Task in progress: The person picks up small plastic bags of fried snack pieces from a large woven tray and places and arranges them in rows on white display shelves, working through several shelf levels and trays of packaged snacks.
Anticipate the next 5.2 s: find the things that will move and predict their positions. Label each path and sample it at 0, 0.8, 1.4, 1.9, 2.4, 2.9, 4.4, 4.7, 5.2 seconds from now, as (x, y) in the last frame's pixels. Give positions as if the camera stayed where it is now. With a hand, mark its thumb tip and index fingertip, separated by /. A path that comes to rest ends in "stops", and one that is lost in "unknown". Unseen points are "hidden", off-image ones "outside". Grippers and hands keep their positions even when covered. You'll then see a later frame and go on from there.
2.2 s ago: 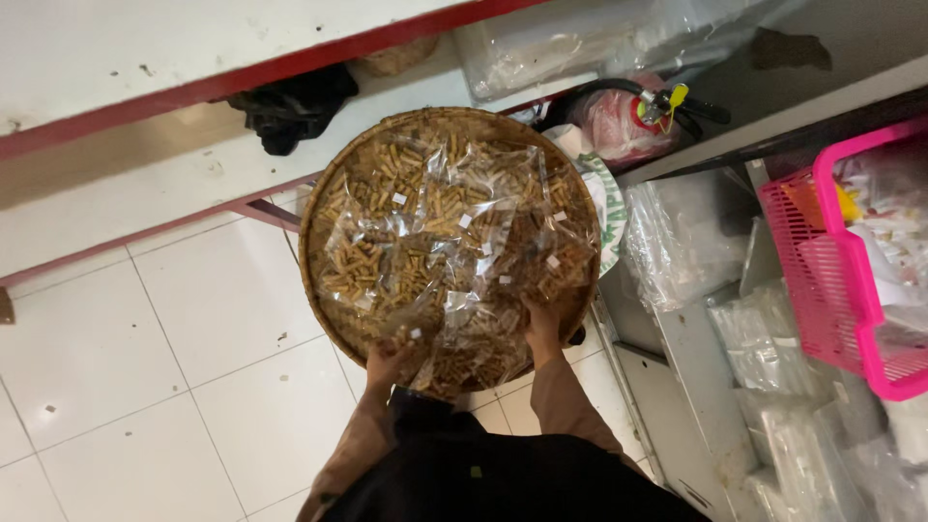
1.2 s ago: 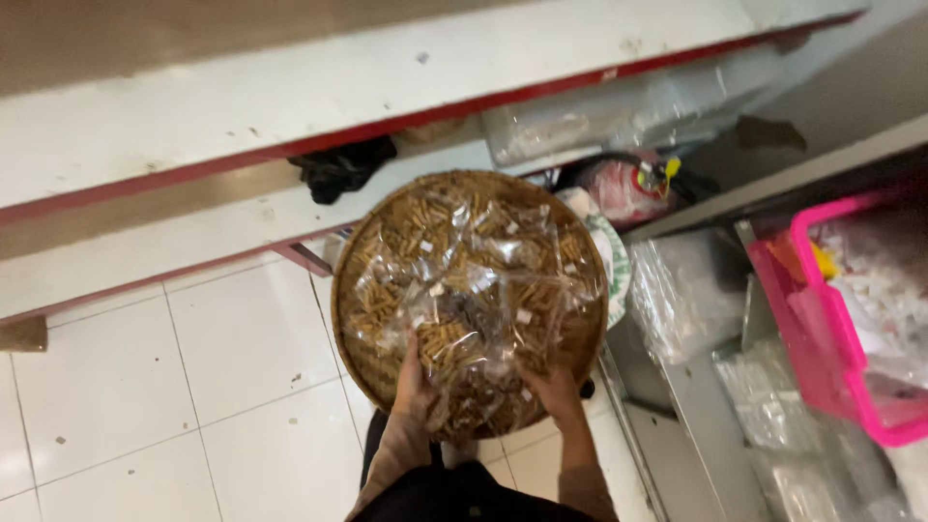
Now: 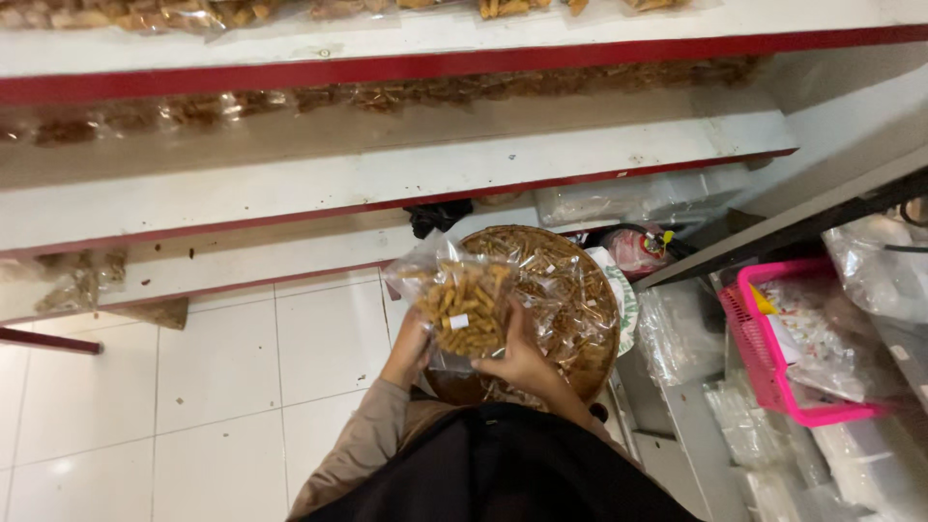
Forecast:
clear bag of fried snack sticks: hidden hidden (402, 278) (392, 197) (422, 136) hidden hidden hidden hidden
clear bag of fried snack sticks: hidden hidden hidden hidden (372, 143) (420, 154) (484, 132) (530, 136) (542, 161)
left hand: (441, 297)/(447, 277) (431, 325)/(441, 321) (362, 280)/(378, 274) (356, 199)/(371, 194) (374, 143)/(391, 140) (384, 137)/(411, 141) (479, 129)/(462, 118) (530, 151)/(518, 135) (532, 146)/(539, 140)
right hand: (471, 366)/(511, 291) (492, 338)/(489, 298) (443, 34)/(453, 21) (441, 17)/(452, 26) (436, 129)/(441, 127) (469, 1)/outside (500, 130)/(500, 112) (541, 157)/(538, 153) (565, 173)/(553, 159)

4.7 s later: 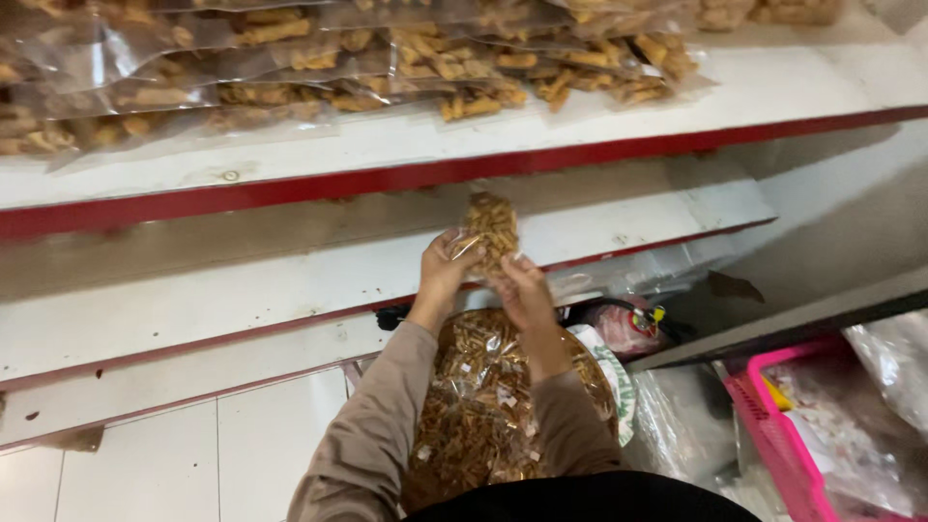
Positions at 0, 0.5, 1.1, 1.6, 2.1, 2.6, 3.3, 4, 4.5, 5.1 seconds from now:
clear bag of fried snack sticks: (489, 235) (504, 261) (510, 283) (501, 265) hidden hidden hidden hidden hidden hidden
clear bag of fried snack sticks: hidden hidden hidden hidden hidden hidden hidden (526, 495) (564, 408) (560, 222)
clear bag of fried snack sticks: hidden hidden hidden hidden hidden hidden hidden (488, 498) (527, 442) (465, 244)
left hand: (489, 255)/(475, 234) (491, 248)/(500, 235) (496, 261)/(514, 254) (477, 244)/(500, 246) (434, 328)/(441, 321) (407, 401)/(408, 400) (502, 518)/(459, 515) (506, 508)/(473, 495) (520, 439)/(511, 430) (434, 216)/(394, 226)
right hand: (502, 256)/(499, 250) (530, 277)/(516, 257) (521, 258)/(539, 236) (523, 274)/(524, 254) (540, 64)/(540, 63) (542, 316)/(564, 314) (529, 474)/(529, 475) (506, 505)/(503, 496) (561, 422)/(569, 403) (573, 214)/(565, 213)

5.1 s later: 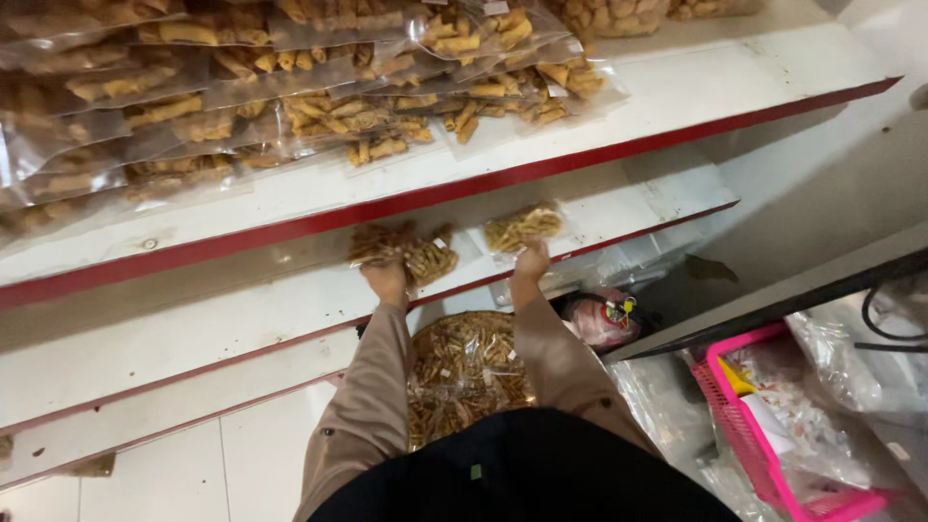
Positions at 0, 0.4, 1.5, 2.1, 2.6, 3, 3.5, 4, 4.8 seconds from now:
clear bag of fried snack sticks: (522, 228) (493, 287) hidden hidden hidden hidden hidden hidden hidden
clear bag of fried snack sticks: (428, 258) (423, 257) (423, 257) (412, 260) (495, 247) (571, 228) hidden hidden hidden
clear bag of fried snack sticks: (377, 244) (377, 244) (377, 244) (377, 244) (377, 244) (377, 244) (377, 244) (374, 247) (516, 291)
left hand: (397, 233)/(361, 245) (475, 268)/(497, 261) (351, 253)/(307, 256) (375, 261)/(346, 249) (481, 270)/(484, 263) (495, 260)/(463, 251) (454, 250)/(415, 240) (430, 258)/(380, 242) (472, 297)/(497, 277)
right hand: (533, 218)/(526, 218) (539, 294)/(527, 279) (553, 117)/(545, 105) (418, 301)/(412, 249) (530, 280)/(557, 260) (569, 251)/(578, 237) (591, 118)/(592, 99) (607, 131)/(621, 108) (525, 276)/(505, 263)

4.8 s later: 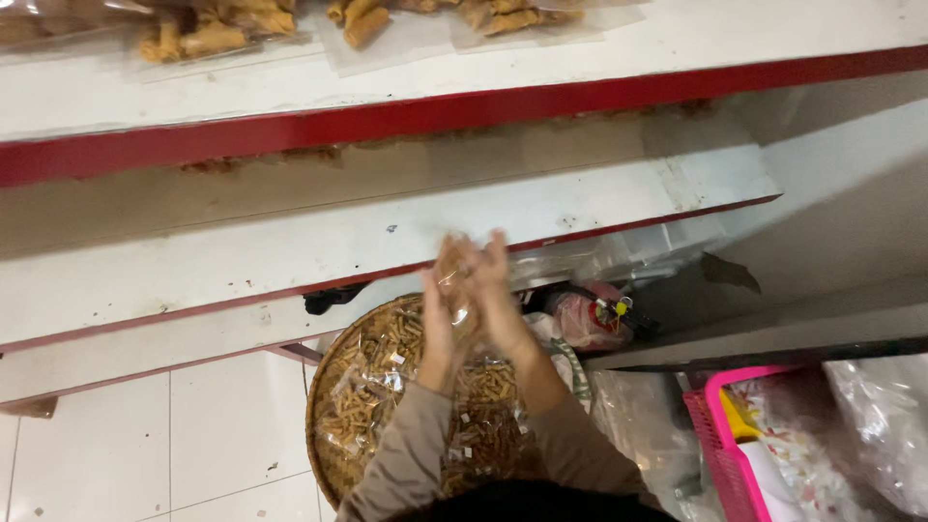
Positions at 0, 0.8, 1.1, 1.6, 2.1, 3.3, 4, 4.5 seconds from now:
clear bag of fried snack sticks: (460, 283) (497, 315) (516, 269) (646, 143) hidden hidden hidden hidden
clear bag of fried snack sticks: hidden hidden hidden hidden hidden (426, 426) (427, 435) (438, 445)
left hand: (424, 279)/(462, 257) (463, 291)/(500, 274) (483, 257)/(491, 258) (508, 201)/(471, 165) (505, 221)/(477, 195) (426, 513)/(378, 485) (444, 450)/(422, 439) (459, 459)/(456, 442)
right hand: (497, 259)/(479, 240) (501, 338)/(484, 291) (505, 311)/(501, 289) (642, 157)/(638, 129) (650, 69)/(659, 49) (472, 472)/(495, 467) (503, 457)/(506, 453) (477, 446)/(486, 430)

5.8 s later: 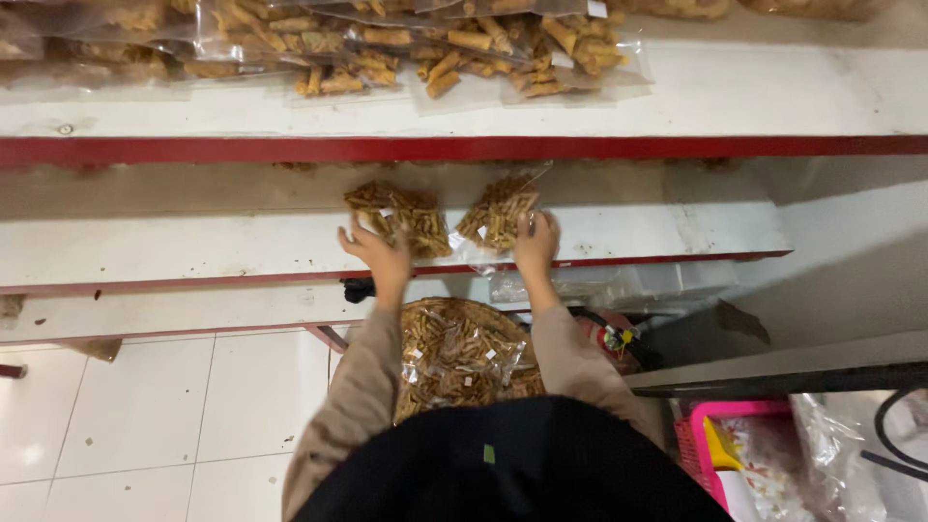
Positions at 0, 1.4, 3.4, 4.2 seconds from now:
clear bag of fried snack sticks: (500, 215) (481, 327) hidden hidden
clear bag of fried snack sticks: hidden (500, 234) (500, 233) (643, 230)
clear bag of fried snack sticks: (377, 206) (399, 218) stops
left hand: (405, 221)/(347, 209) (483, 329)/(480, 297) (502, 251)/(470, 227) (589, 211)/(581, 199)
right hand: (519, 207)/(531, 204) (494, 390)/(501, 379) (740, 109)/(725, 103) (662, 253)/(673, 242)

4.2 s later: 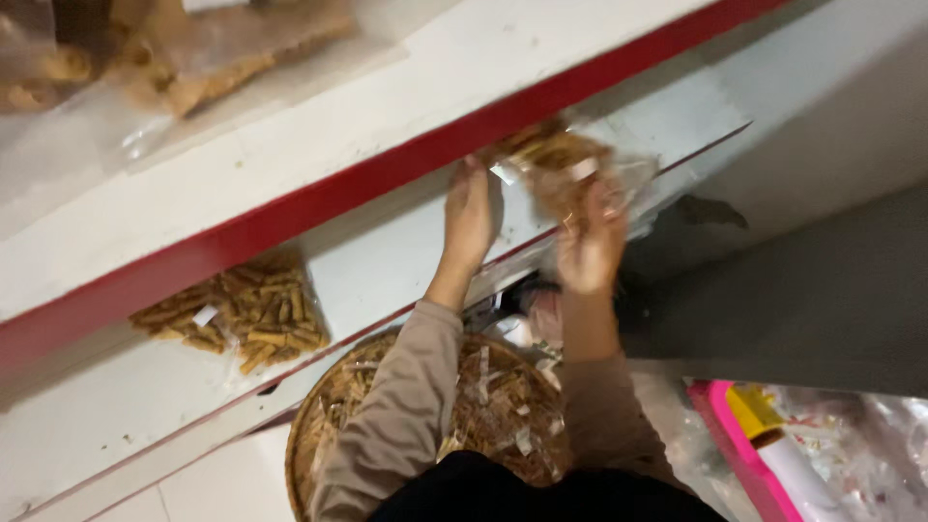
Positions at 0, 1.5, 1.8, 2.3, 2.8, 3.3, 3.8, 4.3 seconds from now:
clear bag of fried snack sticks: (268, 312) (209, 338) (376, 285) (605, 161) hidden hidden hidden hidden
clear bag of fried snack sticks: (196, 315) (196, 315) (196, 315) (196, 315) (196, 315) (196, 315) (221, 322) (406, 244)
left hand: (486, 170)/(471, 155) (312, 292)/(248, 270) (379, 279)/(356, 246) (455, 196)/(444, 182) (494, 220)/(470, 214) (474, 211)/(460, 205) (259, 301)/(208, 314) (392, 252)/(400, 224)
right hand: (595, 189)/(604, 167) (472, 341)/(475, 321) (466, 310)/(449, 273) (628, 191)/(620, 164) outside outside (389, 337)/(396, 304) (488, 252)/(496, 231)

